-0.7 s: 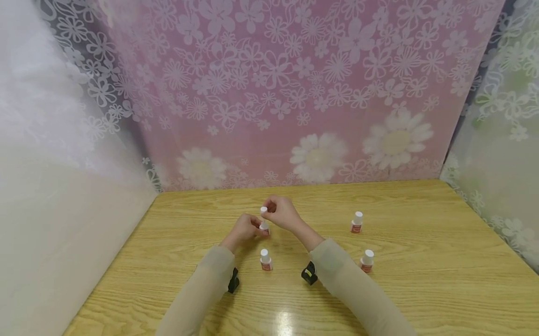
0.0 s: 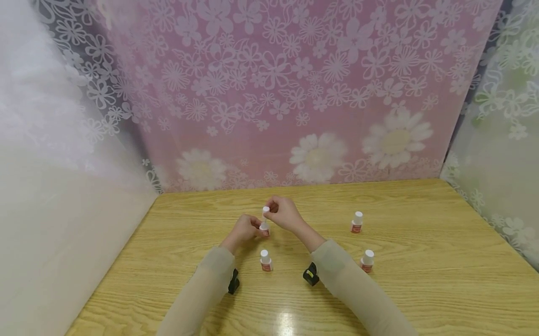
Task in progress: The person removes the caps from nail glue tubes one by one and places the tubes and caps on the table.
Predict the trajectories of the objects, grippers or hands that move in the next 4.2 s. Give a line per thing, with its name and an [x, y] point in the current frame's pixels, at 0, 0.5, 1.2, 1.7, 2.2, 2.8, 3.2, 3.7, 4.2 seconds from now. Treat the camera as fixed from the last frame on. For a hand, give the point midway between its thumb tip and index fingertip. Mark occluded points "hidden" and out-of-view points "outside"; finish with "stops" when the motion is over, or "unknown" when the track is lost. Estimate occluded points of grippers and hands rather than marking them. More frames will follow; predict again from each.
white glue cap with brush: [266, 211] [265, 213] [267, 208] [273, 205] stops
right hand: [270, 211] [270, 213] [273, 207] [277, 202] [280, 204] stops

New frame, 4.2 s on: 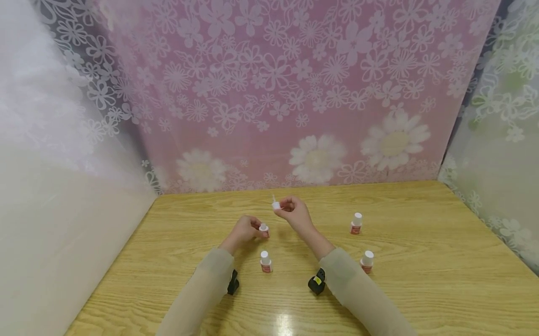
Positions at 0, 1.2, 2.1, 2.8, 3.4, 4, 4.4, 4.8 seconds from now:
white glue cap with brush: [276, 205] [275, 218] [273, 230] stops
left hand: [273, 232] [272, 230] [271, 230] [271, 230] [272, 230] [269, 227] [260, 221] [268, 215]
right hand: [282, 207] [279, 219] [278, 231] [279, 232] [279, 232] [279, 229] [281, 223] [282, 221]

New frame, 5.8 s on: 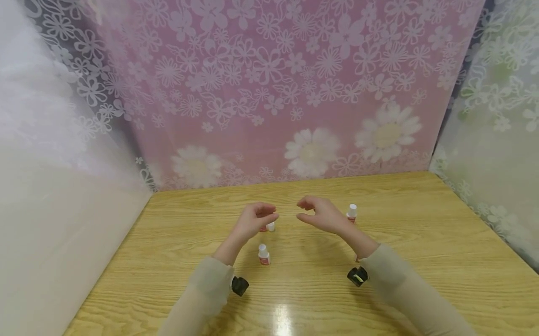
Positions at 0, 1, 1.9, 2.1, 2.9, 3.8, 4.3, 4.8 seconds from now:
left hand: [283, 211] [313, 214] [345, 217] [349, 215] [358, 214] [360, 219] stops
right hand: [302, 210] [334, 210] [364, 210] [368, 210] [359, 205] [357, 209] stops

